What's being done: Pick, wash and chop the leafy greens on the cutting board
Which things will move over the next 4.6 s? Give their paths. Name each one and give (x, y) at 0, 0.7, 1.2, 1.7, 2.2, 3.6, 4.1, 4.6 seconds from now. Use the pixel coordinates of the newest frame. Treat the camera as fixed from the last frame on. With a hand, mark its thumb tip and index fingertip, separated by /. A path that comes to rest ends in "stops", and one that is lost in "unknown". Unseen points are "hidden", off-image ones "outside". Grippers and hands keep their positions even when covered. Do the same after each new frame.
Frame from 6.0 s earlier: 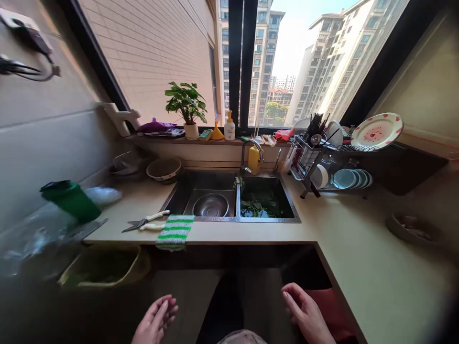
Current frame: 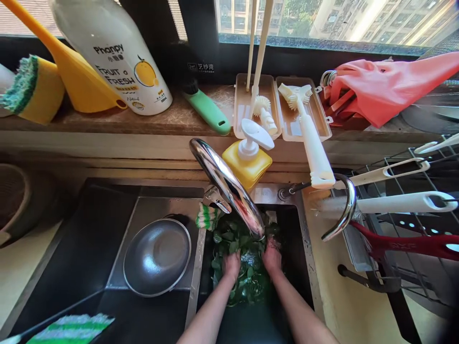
bunch of leafy greens: (247, 256) (247, 250) (257, 266) (144, 332) outside (160, 257) stops
right hand: (259, 252)/(261, 236) (272, 304)/(273, 274) (301, 323)/(293, 307) (285, 316)/(280, 306) (221, 303)/(225, 311) (259, 270)/(259, 258) (256, 295)/(256, 272) (267, 245)/(273, 230)

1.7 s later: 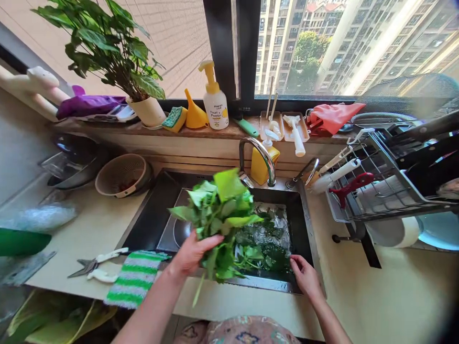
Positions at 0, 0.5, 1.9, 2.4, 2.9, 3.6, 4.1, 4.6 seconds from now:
bunch of leafy greens: (217, 222) (160, 193) (199, 227) stops
left hand: (224, 236)/(224, 225) (171, 200)/(168, 194) (252, 239)/(250, 231) (259, 264)/(258, 252) unknown
right hand: (291, 259)/(288, 259) (247, 241)/(250, 249) (272, 248)/(272, 241) (270, 265)/(269, 251) (279, 225)/(283, 217) (276, 229)/(275, 233) (267, 212)/(265, 216) unknown

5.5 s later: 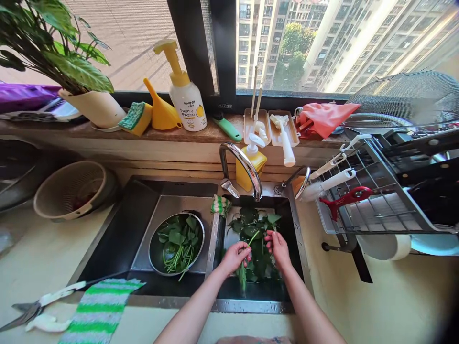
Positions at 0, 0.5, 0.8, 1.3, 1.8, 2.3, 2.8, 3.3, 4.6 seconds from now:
bunch of leafy greens: (251, 239) (246, 254) (249, 240) (233, 250) (236, 233) (233, 220) (239, 223) (255, 236) (236, 242)
left hand: (253, 250)/(251, 253) (251, 256)/(251, 252) (243, 248)/(244, 249) (235, 252)/(235, 258) (239, 242)/(238, 247) (234, 229)/(233, 234) (240, 237)/(240, 240) (255, 252)/(255, 256) (234, 249)/(233, 252)
right hand: (271, 231)/(266, 233) (254, 256)/(254, 266) (256, 245)/(256, 254) (243, 262)/(244, 268) (246, 251)/(245, 254) (231, 264)/(232, 261) (248, 264)/(251, 270) (256, 274)/(257, 280) (269, 227)/(265, 222)

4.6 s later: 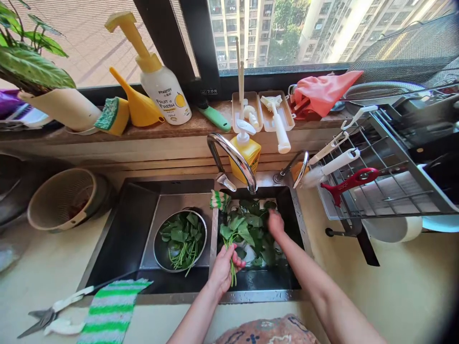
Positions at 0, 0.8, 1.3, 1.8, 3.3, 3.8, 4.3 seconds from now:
bunch of leafy greens: (236, 237) (241, 250) (241, 242) (237, 245) (244, 235) (183, 217) (184, 236)
left hand: (235, 244)/(234, 248) (240, 253)/(242, 258) (239, 243)/(244, 251) (237, 246)/(236, 251) (254, 242)/(256, 243) (182, 244)/(186, 253) (185, 252)/(182, 253)
right hand: (270, 218)/(266, 213) (244, 231)/(245, 233) (245, 250)/(240, 250) (243, 211)/(243, 212) (254, 250)/(252, 252) (275, 243)/(274, 243) (272, 252)/(271, 252)

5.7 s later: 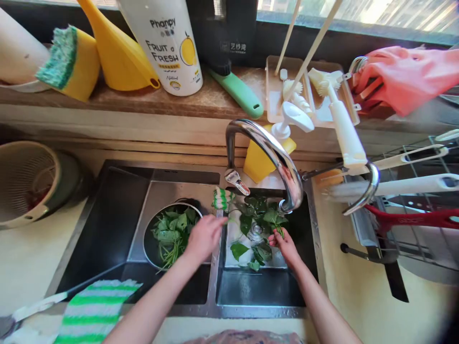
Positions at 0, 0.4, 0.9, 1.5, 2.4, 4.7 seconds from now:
small handful of leafy greens: (273, 221) (269, 246) (257, 247) (176, 228) (180, 230) (180, 230)
small bunch of green leaves: hidden hidden hidden (258, 257) (259, 251) (242, 244)
left hand: (220, 225)/(226, 219) (261, 242)/(263, 244) (262, 241)/(266, 250) (183, 237)/(174, 235) (252, 249)/(253, 249) (241, 251)/(239, 257)
right hand: (276, 229)/(273, 232) (261, 248)/(259, 246) (254, 258)/(252, 247) (277, 236)/(274, 233) (279, 226)/(277, 224) (260, 230)/(260, 237)

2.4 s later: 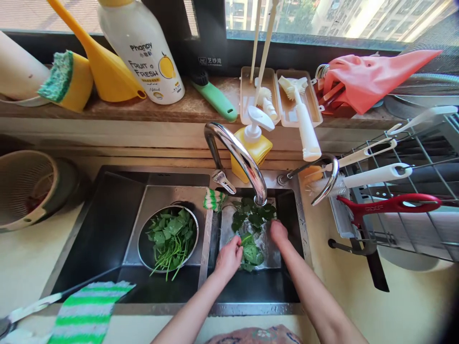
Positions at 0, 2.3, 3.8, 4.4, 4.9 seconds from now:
small bunch of green leaves: (250, 251) (235, 245) (229, 236) (227, 236) (242, 233)
left hand: (241, 248)/(242, 247) (231, 251)/(228, 256) (232, 248)/(231, 251) (231, 246)/(233, 248) (245, 246)/(243, 246)
right hand: (270, 225)/(268, 224) (251, 230)/(251, 237) (251, 220)/(252, 224) (245, 210)/(242, 213) (243, 245)/(247, 254)

